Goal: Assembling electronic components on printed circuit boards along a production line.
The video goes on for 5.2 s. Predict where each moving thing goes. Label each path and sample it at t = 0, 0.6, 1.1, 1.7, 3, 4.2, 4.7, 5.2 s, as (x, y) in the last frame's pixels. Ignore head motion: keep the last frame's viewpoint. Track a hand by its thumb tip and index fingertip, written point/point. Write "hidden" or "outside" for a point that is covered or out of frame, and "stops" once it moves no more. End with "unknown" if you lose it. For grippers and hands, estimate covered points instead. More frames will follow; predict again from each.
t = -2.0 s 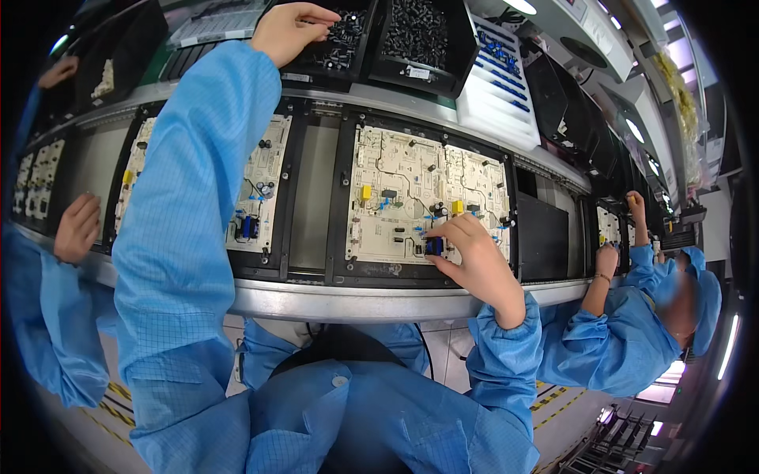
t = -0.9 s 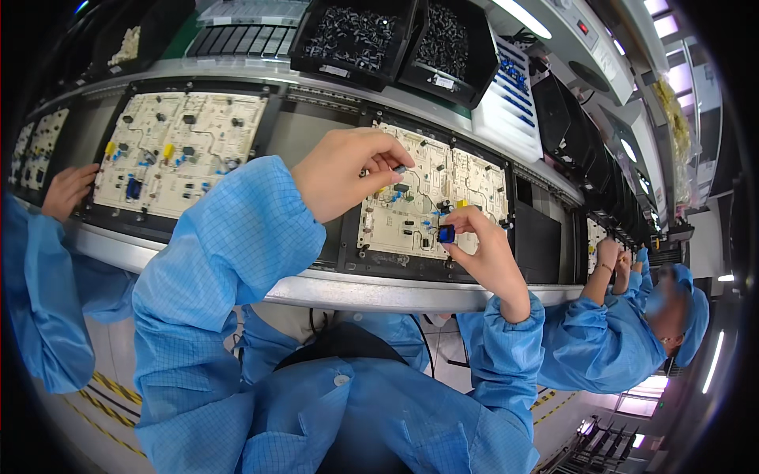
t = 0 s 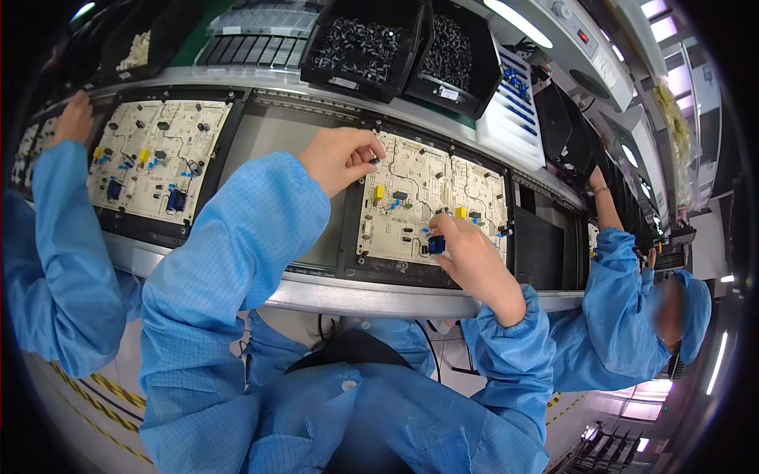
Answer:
blue and black transformer: (436, 244) (413, 244) stops
black cylindrical capacitor: (374, 160) (416, 217) (448, 263) (482, 252) hidden hidden hidden (461, 253)
small black capacitor: hidden hidden (494, 84) (550, 139) (407, 156) (404, 172) stops
left hand: (371, 170)/(377, 157) (383, 220)/(402, 208) (439, 268)/(444, 253) (473, 260)/(479, 252) (473, 230)/(472, 227) (304, 30)/(293, 13) (307, 28)/(297, 18) (315, 19)/(313, 6)
right hand: (441, 256)/(438, 229) (429, 80)/(435, 76) (495, 86)/(497, 84) (551, 141)/(544, 138) (414, 158)/(407, 150) (410, 178)/(411, 170) (407, 166)/(407, 160) (512, 122)/(512, 116)

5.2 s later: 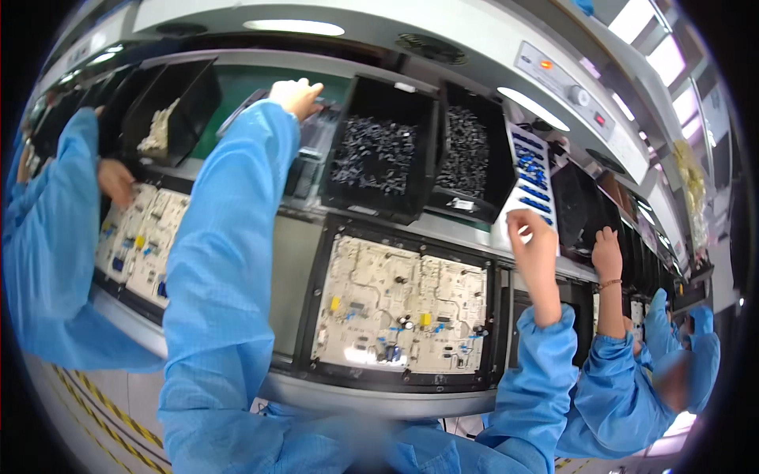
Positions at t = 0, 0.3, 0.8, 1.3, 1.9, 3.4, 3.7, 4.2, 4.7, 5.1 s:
blue and black transformer: hidden hidden hidden hidden hidden (499, 328) (494, 333) (470, 356) stops
black rectangular component: hidden hidden hidden (348, 269) (347, 269) (325, 268) stops
black rectangular component: hidden hidden hidden hidden hidden hidden hidden hidden (413, 210) (434, 302)
left hand: (313, 109)/(310, 93) (309, 113)/(310, 104) (328, 94)/(322, 82) (345, 275)/(348, 264) (343, 275)/(346, 265) (336, 111)/(337, 105) (341, 108)/(334, 106) (350, 94)/(344, 90) (393, 210)/(398, 188) (425, 298)/(429, 286)
right hand: (508, 222)/(508, 216) (516, 181)/(520, 176) (501, 176)/(514, 172) (509, 182)/(515, 175) (533, 181)/(536, 181) (498, 337)/(499, 322) (487, 345)/(491, 328) (472, 364)/(473, 347) stops

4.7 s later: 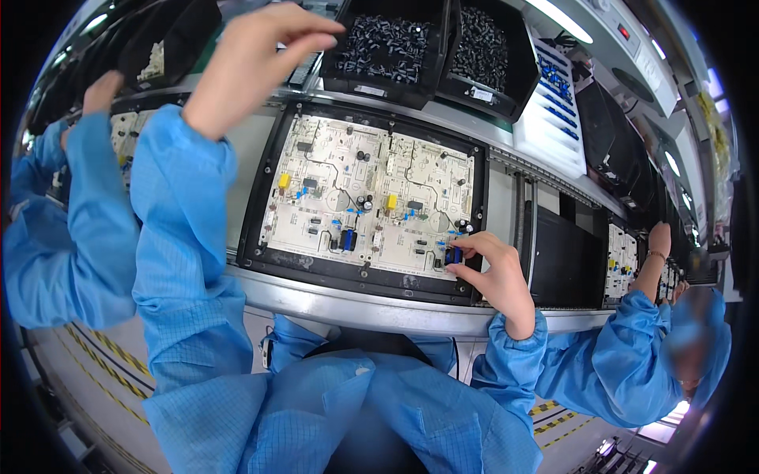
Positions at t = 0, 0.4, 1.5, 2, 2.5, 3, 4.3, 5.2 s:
blue and black transformer: (453, 256) (446, 265) (421, 261) (408, 267) (392, 263) (388, 265) (393, 275) (385, 275)
black rectangular component: (340, 34) (387, 168) (379, 171) (379, 169) (368, 165) (358, 171) (343, 176) (343, 176)
left hand: (328, 45)/(336, 27) (387, 165)/(394, 153) (391, 169)/(392, 161) (392, 167)/(391, 157) (379, 158)/(382, 151) (371, 164)/(372, 156) (247, 85)/(256, 65) (315, 29)/(307, 27)
right hand: (454, 270)/(457, 244) (454, 274)/(458, 249) (450, 266)/(454, 237) (440, 270)/(437, 239) (431, 267)/(421, 237) (418, 269)/(420, 242) (421, 271)/(420, 243) (428, 268)/(423, 246)

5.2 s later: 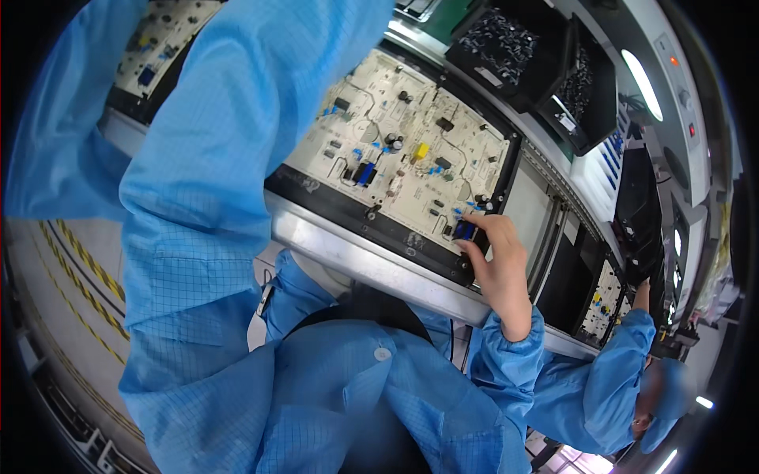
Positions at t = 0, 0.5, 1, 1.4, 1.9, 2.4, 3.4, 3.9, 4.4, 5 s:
blue and black transformer: (465, 231) (481, 231) (471, 228) stops
black cylindrical capacitor: hidden hidden hidden hidden (567, 67) (484, 314) (487, 314) (507, 269) (524, 224) (531, 189)
small black capacitor: hidden hidden hidden hidden (516, 134) (497, 137) (492, 136) (501, 126) stops
black pallet with cream circuit boards: hidden hidden (620, 311) (620, 311) (620, 311) (620, 311) (620, 311) (620, 311) (593, 283) (586, 266)
left hand: outside (532, 62)/(533, 56) (489, 76)/(485, 70) (503, 71)/(501, 63) (560, 74)/(562, 66) (478, 325)/(486, 314) (485, 328)/(487, 309) (467, 272)/(458, 278) (536, 214)/(526, 229) (529, 194)/(536, 193)
right hand: (466, 245)/(472, 221) (469, 239)/(475, 215) (564, 104)/(565, 100) (559, 92)/(563, 92) (487, 135)/(489, 127) (478, 143)/(477, 129) (476, 136)/(479, 130) (508, 159)/(512, 152) (567, 278)/(570, 279) (529, 262)/(536, 265)

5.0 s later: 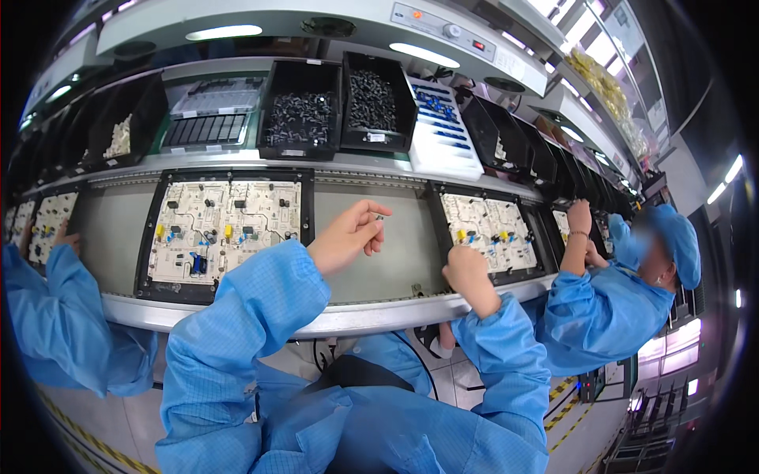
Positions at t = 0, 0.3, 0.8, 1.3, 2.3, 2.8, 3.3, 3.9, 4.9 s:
black cylindrical capacitor: (379, 218) (367, 216) (374, 251) (382, 258) (405, 268) (400, 276) (396, 283) (396, 285) (376, 286)
black pallet with cream circuit boards: (489, 232) (440, 232) (409, 243) stops
small black capacitor: hidden hidden hidden hidden (412, 215) (407, 216) (401, 219) (386, 222) (386, 222)
left hand: (378, 223)/(388, 217) (365, 223)/(369, 214) (373, 258)/(376, 244) (382, 265)/(379, 253) (405, 275)/(408, 264) (397, 282)/(395, 268) (398, 292)/(396, 278) (396, 292)/(401, 279) (385, 290)/(383, 287)
right hand: (448, 267)/(456, 264) (384, 272)/(397, 265) (389, 120)/(387, 121) (397, 118)/(395, 115) (414, 213)/(413, 207) (408, 211)/(410, 207) (405, 214)/(409, 210) (433, 128)/(444, 119) (431, 130)/(433, 122)

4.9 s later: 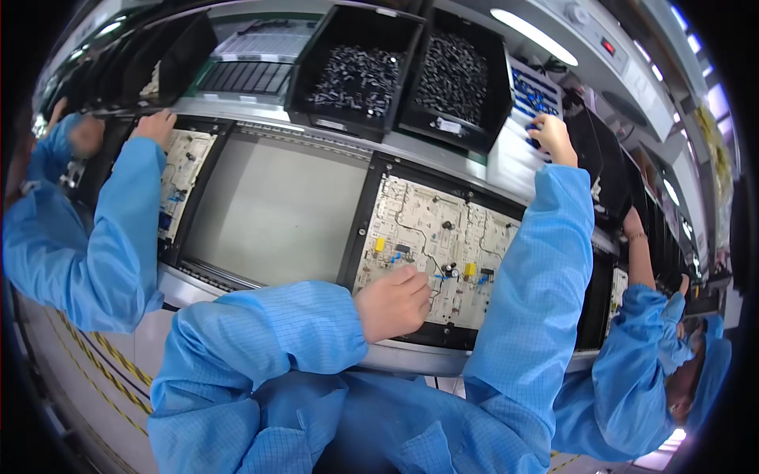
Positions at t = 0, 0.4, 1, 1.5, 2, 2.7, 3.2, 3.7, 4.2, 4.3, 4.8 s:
blue and black transformer: (533, 128) (560, 143) (523, 221) (503, 231) (501, 252) (461, 332) (454, 326) (455, 322) (425, 305) (422, 304) (415, 302)
black rectangular component: hidden hidden hidden hidden hidden (371, 207) (362, 190) (365, 189) (371, 191) (370, 189) (377, 187)
left hand: (414, 306)/(413, 301) (314, 39)/(309, 40) (315, 19)/(318, 15) (314, 22)/(314, 18) outside (364, 218)/(376, 203) (353, 192)/(367, 185) (358, 195)/(370, 186) (363, 196)/(370, 190) (362, 196)/(369, 189) (368, 192)/(373, 179)
right hand: (527, 133)/(531, 124) (560, 129)/(563, 129) (509, 232)/(522, 211) (492, 247)/(500, 222) (495, 266)/(494, 240) (460, 340)/(463, 314) (449, 336)/(450, 313) (444, 339)/(452, 319) (420, 317)/(433, 295) (418, 317)/(432, 295) (409, 319)/(424, 295)

